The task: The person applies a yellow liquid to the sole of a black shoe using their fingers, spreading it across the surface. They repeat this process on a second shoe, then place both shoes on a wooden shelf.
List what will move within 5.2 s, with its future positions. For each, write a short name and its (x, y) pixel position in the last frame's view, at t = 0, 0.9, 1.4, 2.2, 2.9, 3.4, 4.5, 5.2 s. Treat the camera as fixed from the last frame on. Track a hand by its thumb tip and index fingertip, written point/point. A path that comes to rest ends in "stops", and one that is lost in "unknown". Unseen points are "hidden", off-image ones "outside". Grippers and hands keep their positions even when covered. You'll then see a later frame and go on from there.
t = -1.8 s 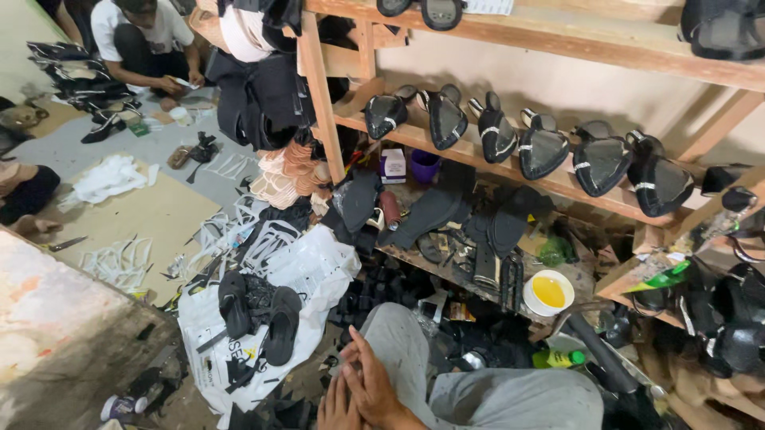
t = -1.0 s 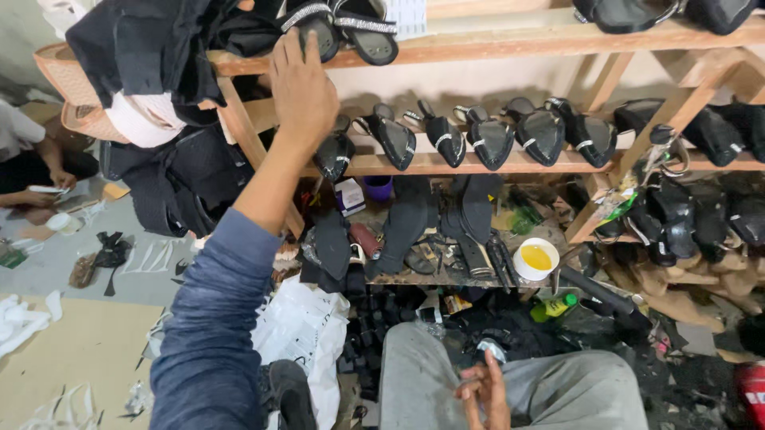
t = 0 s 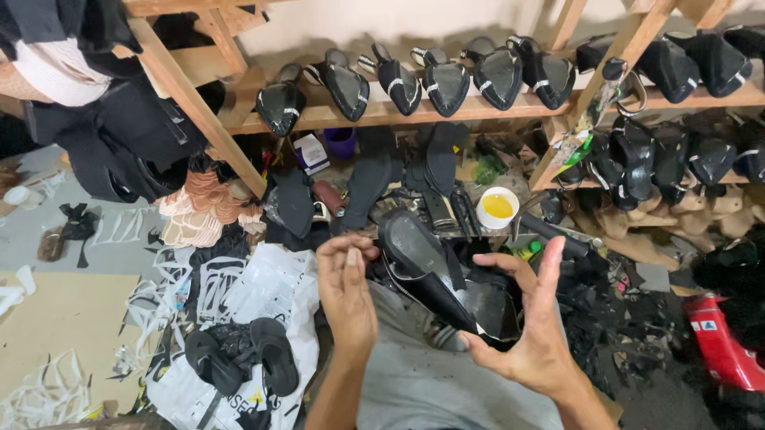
black pointed shoe with rhinestone straps: (447, 282) (388, 356) (399, 346) (449, 290) (452, 291) (454, 287) (451, 292) (451, 303)
left hand: (351, 252)/(351, 239) (346, 329)/(398, 319) (363, 308)/(402, 314) (416, 242)/(444, 257) (420, 235)/(451, 253) (417, 232)/(457, 246) (417, 238)/(455, 248) (423, 247)/(452, 255)
right hand: (459, 336)/(568, 233) (496, 221)/(508, 194) (496, 212)/(513, 213) (482, 284)/(445, 232) (487, 299)/(449, 251) (498, 310)/(456, 259) (485, 288)/(455, 262) (479, 266)/(459, 240)

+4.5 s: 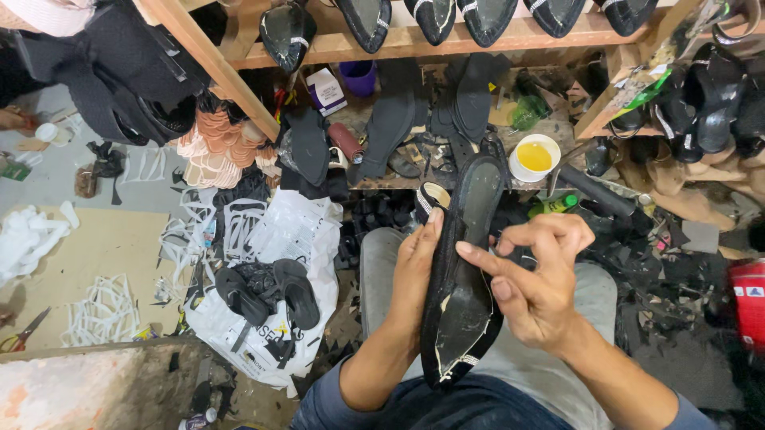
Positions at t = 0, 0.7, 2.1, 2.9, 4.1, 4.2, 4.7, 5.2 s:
black pointed shoe with rhinestone straps: (463, 275) (462, 284) (422, 276) (456, 236) (461, 252) (463, 252) stops
left hand: (430, 217)/(471, 228) (438, 223)/(467, 233) (387, 245)/(428, 242) (416, 227)/(427, 211) (430, 214)/(461, 219) (429, 215)/(456, 218) (439, 216)/(470, 226) (441, 216)/(472, 232)
right hand: (497, 281)/(468, 248) (493, 255)/(474, 226) (526, 153)/(539, 160) (487, 280)/(466, 213) (485, 313)/(454, 254) (486, 308)/(458, 251) (482, 321)/(455, 269) (481, 351)/(449, 302)

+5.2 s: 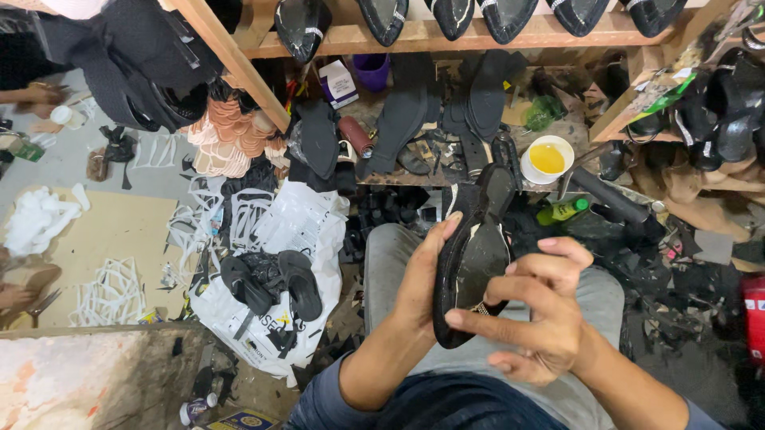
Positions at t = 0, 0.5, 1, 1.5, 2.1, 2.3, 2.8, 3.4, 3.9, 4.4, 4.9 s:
black pointed shoe with rhinestone straps: (475, 257) (490, 250) (466, 230) (425, 246) (408, 219) (417, 220) (418, 216) (401, 238) (431, 237) (463, 235) (471, 251)
left hand: (450, 219)/(479, 236) (449, 221)/(482, 221) (490, 280)/(408, 205) (458, 284)/(376, 219) (423, 260)/(354, 217) (441, 265)/(370, 208) (438, 265)/(382, 182) (422, 267)/(370, 212) (471, 266)/(396, 231) (504, 273)/(441, 241) (508, 287)/(445, 247)
right hand: (484, 356)/(453, 306) (557, 185)/(579, 140) (531, 220)/(532, 188) (493, 234)/(495, 204) (495, 191)/(483, 164) (489, 205)/(485, 179) (527, 227)/(497, 192) (512, 210)/(521, 175) (534, 157)/(554, 165) (520, 302)/(462, 230) (532, 288)/(475, 236)

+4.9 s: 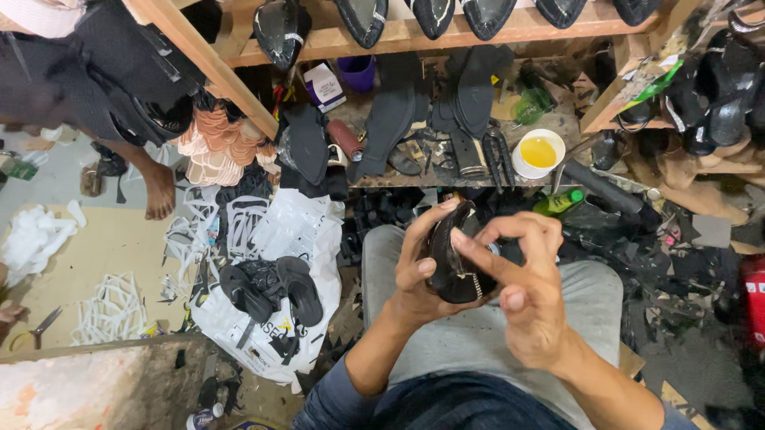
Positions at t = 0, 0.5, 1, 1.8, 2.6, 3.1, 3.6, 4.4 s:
black pointed shoe with rhinestone straps: (458, 257) (461, 258) (461, 259) (462, 261) (472, 290) (464, 294) (468, 300) (462, 301)
left hand: (499, 290)/(429, 257) (503, 293)/(433, 258) (502, 302)/(432, 260) (503, 308)/(433, 259) (493, 348)/(450, 241) (472, 342)/(448, 223) (463, 338)/(450, 222) (446, 329)/(452, 225)
right hand: (517, 296)/(461, 242) (534, 309)/(464, 261) (535, 309)/(462, 263) (515, 323)/(461, 277) (505, 304)/(467, 253) (492, 287)/(467, 231) (488, 287)/(472, 228) (488, 301)/(465, 250)

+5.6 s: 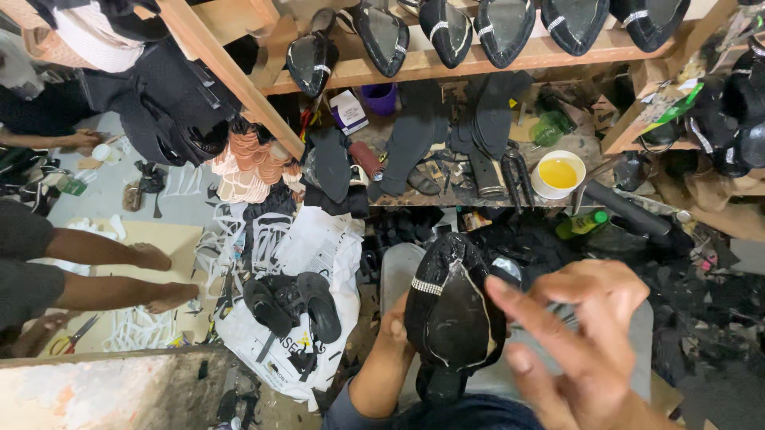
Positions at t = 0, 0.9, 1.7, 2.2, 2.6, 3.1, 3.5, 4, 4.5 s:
black pointed shoe with rhinestone straps: (452, 317) (440, 304) (452, 299) (474, 305) (473, 307) (474, 309) (447, 312) (450, 299) (471, 303)
left hand: (396, 323)/(436, 283) (395, 262)/(456, 259) (423, 286)/(430, 303) (455, 297)/(467, 316) (451, 304)/(467, 316) (452, 295)/(459, 320) (418, 281)/(436, 272) (422, 276)/(440, 290) (455, 285)/(473, 292)
right hand: (505, 342)/(499, 280) (599, 165)/(620, 132) (564, 175)/(554, 181) (512, 282)/(495, 228) (502, 289)/(487, 244) (493, 303)/(481, 257) (554, 171)/(560, 158) (555, 172)/(547, 187) (503, 291)/(484, 225)

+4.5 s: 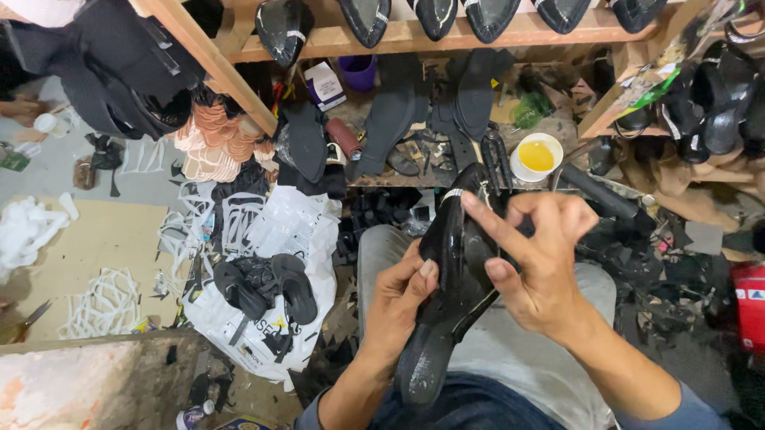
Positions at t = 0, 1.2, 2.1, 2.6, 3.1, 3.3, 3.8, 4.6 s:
black pointed shoe with rhinestone straps: (449, 284) (445, 288) (437, 278) (436, 267) (436, 274) (437, 272) (438, 278) (452, 282)
left hand: (434, 267)/(452, 273) (422, 257)/(443, 245) (409, 246)/(424, 251) (412, 239)/(429, 244) (414, 241)/(425, 251) (417, 242)/(428, 254) (419, 248)/(433, 254) (432, 276)/(446, 283)
right hand: (483, 272)/(465, 206) (471, 305)/(451, 244) (455, 312)/(443, 265) (451, 306)/(439, 274) (457, 295)/(451, 268) (460, 298)/(451, 268) (465, 298)/(449, 268) (498, 249)/(475, 214)

